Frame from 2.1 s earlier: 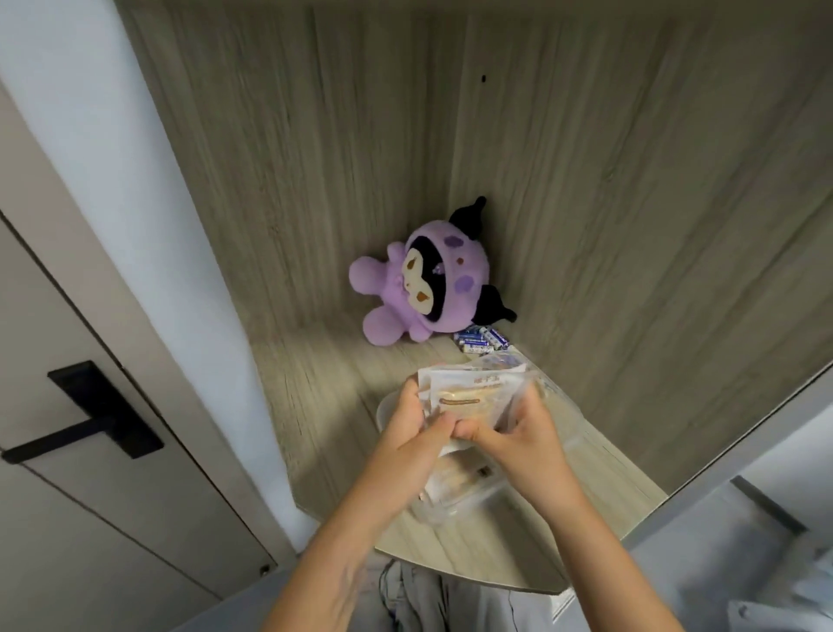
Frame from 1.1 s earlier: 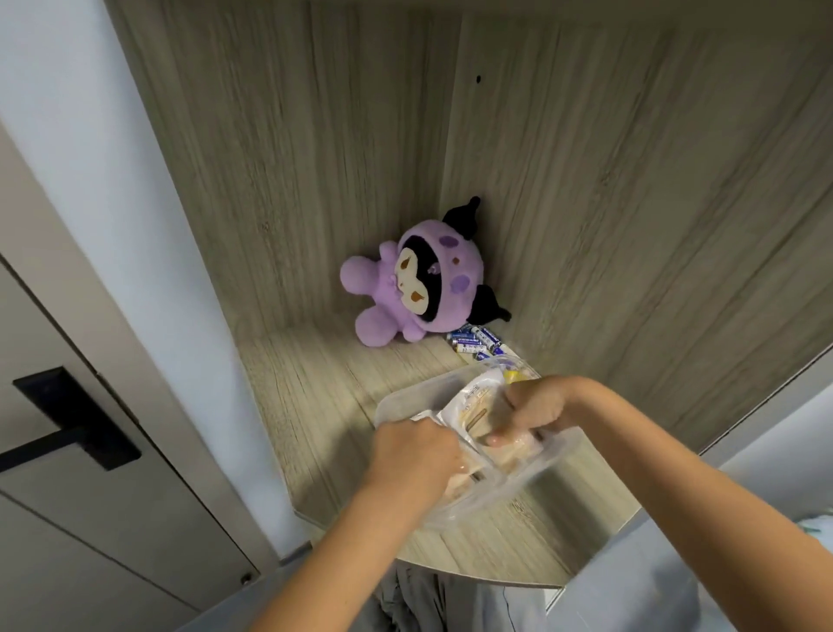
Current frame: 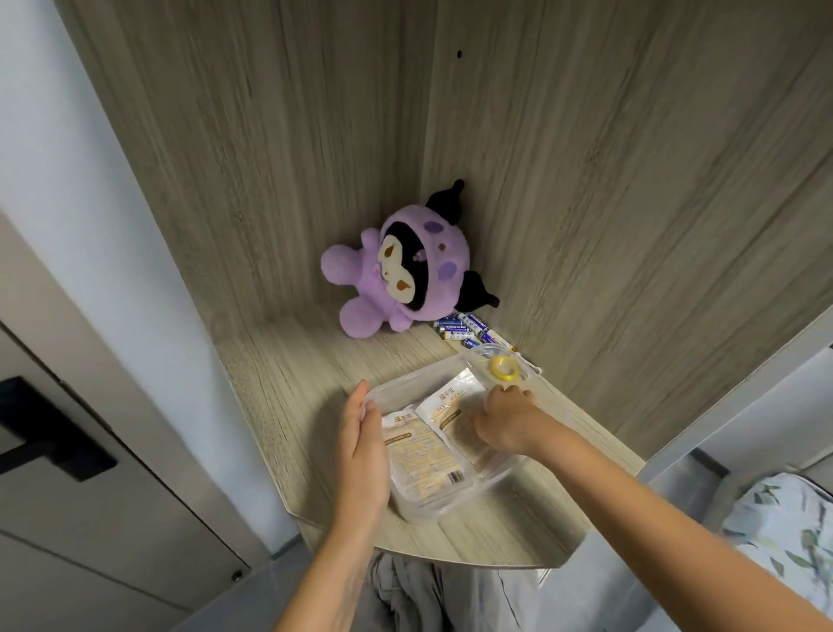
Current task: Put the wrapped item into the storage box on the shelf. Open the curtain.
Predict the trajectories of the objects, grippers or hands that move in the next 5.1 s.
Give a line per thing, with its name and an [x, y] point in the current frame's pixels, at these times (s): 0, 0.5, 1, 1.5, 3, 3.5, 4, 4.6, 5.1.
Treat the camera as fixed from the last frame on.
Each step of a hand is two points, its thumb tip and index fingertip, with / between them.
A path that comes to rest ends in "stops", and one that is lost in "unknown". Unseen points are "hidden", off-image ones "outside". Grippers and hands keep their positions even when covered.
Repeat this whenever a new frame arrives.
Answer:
clear plastic storage box: [446, 437] [456, 467] hidden hidden hidden hidden hidden hidden hidden
stack of beige wrapped packets: [457, 412] [484, 452] hidden hidden hidden hidden hidden hidden hidden
left hand: [372, 399]/[370, 372] [463, 425]/[473, 416] unknown
right hand: [485, 411]/[492, 402] [686, 576]/[684, 555] unknown

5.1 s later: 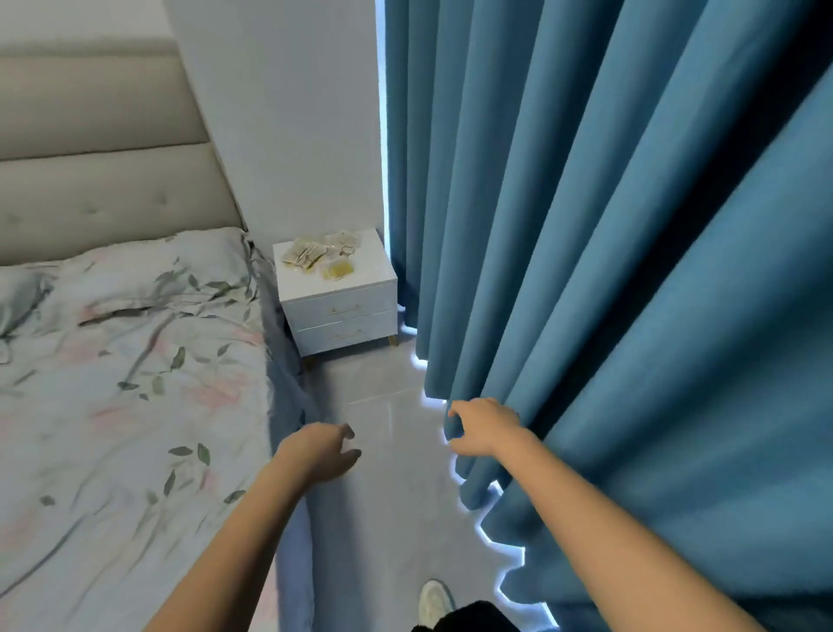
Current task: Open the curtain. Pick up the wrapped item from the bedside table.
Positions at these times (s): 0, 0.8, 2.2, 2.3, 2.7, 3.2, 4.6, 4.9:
bunch of yellow patterned packets: [337, 270] [337, 270] [337, 270] [331, 268] [309, 266] [305, 274] [271, 275] [272, 276]
left hand: [355, 442]/[341, 438] [279, 232]/[280, 235] [311, 268]/[308, 268] [315, 262]/[308, 265] [303, 254]/[293, 257] [307, 264]/[307, 260] [267, 263]/[271, 264] [267, 262]/[271, 265]
right hand: [455, 431]/[446, 407] [331, 233]/[330, 230] [342, 267]/[340, 262] [334, 263]/[337, 259] [325, 259]/[325, 252] [337, 267]/[338, 267] [298, 248]/[304, 247] [302, 233]/[286, 228]

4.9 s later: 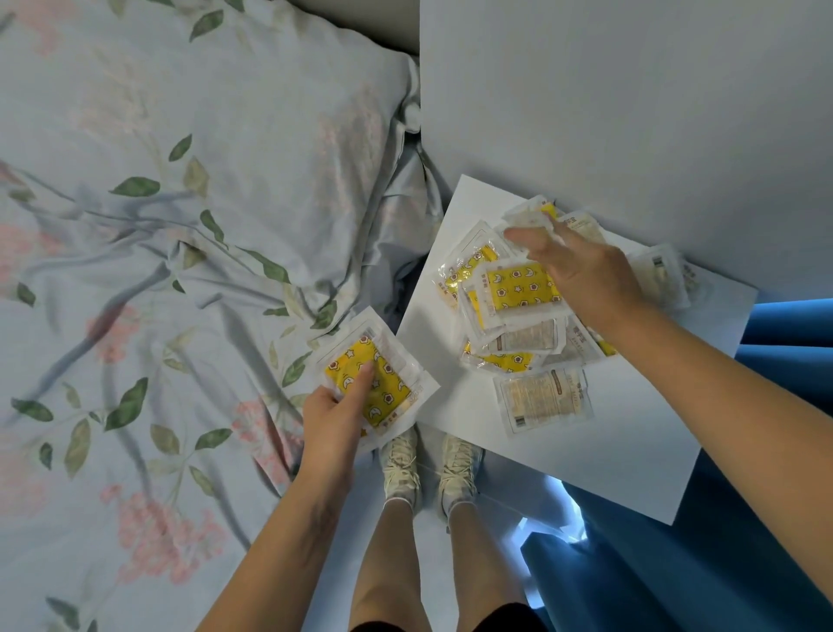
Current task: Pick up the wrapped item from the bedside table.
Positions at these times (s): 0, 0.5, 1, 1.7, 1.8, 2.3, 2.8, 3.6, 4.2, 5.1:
bunch of yellow patterned packets: [371, 381] [382, 387] [366, 383] outside outside hidden hidden hidden hidden hidden
bunch of beige wrapped packets: [524, 277] [538, 266] [554, 253] hidden hidden hidden hidden hidden hidden hidden
left hand: [372, 362]/[381, 363] [384, 371]/[392, 373] [366, 368]/[375, 372] outside unknown
right hand: [548, 259]/[511, 225] [511, 294]/[503, 261] [537, 245]/[552, 201] unknown

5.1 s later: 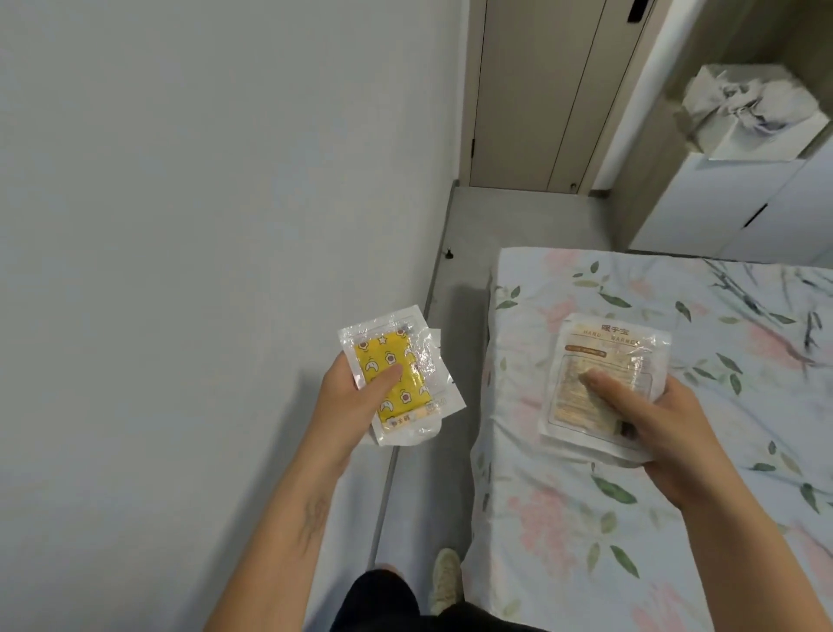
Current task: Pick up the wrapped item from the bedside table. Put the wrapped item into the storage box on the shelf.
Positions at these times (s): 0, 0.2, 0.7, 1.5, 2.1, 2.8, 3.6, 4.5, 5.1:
bunch of yellow patterned packets: [396, 375] [400, 291] [426, 213] [454, 92] outside outside outside outside hidden
bunch of beige wrapped packets: [604, 386] [589, 283] [504, 149] [521, 45] outside outside outside outside outside
left hand: [400, 358]/[393, 342] [403, 275]/[399, 262] [427, 205]/[427, 199] [454, 85]/[454, 79] outside outside outside outside outside
right hand: [590, 370]/[587, 352] [580, 281]/[577, 269] [501, 156]/[500, 154] [518, 54]/[517, 55] outside outside outside outside outside

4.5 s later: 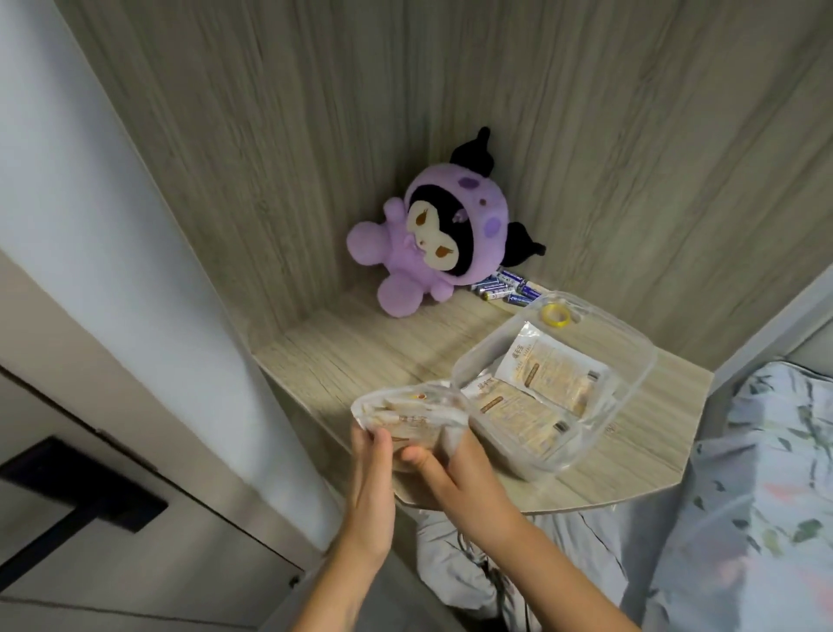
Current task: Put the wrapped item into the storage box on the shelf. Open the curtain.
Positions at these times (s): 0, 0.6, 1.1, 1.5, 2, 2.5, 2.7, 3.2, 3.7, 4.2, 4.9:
clear plastic storage box: [553, 384] [547, 392] [532, 394] [537, 387] [535, 385] [552, 380] [535, 368] hidden hidden hidden hidden
bunch of beige wrapped packets: [419, 417] [606, 281] [562, 318] [570, 316] [574, 314] [605, 317] [605, 317] hidden hidden hidden hidden
left hand: [395, 418]/[401, 404] [582, 370]/[570, 353] [562, 398]/[562, 367] [558, 398]/[565, 368] [562, 394]/[565, 363] [596, 349]/[591, 339] [727, 390]/[739, 387] unknown
right hand: [402, 434]/[392, 405] [594, 304]/[619, 289] [558, 334]/[576, 320] [575, 332]/[593, 332] [588, 319]/[586, 279] [678, 347]/[690, 314] [786, 452]/[815, 418] unknown

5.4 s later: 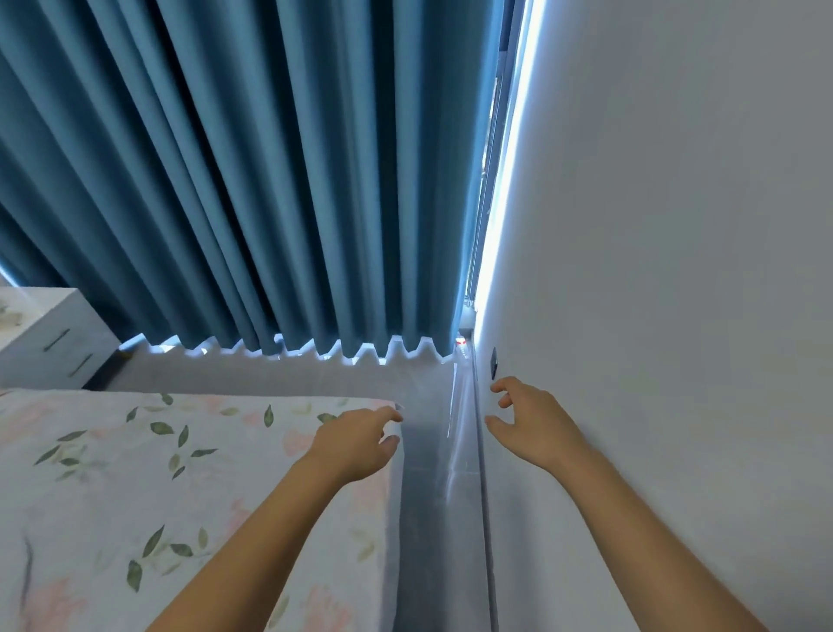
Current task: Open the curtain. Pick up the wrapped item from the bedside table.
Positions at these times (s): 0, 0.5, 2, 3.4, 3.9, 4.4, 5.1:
single beige wrapped packet: hidden hidden [1, 318] [1, 318] [1, 318] outside outside
left hand: [396, 429]/[401, 411] [406, 288]/[408, 283] [162, 215]/[154, 221] outside outside outside outside
right hand: [487, 413]/[490, 383] [456, 285]/[458, 272] [192, 193]/[182, 197] outside [15, 311]/outside outside outside

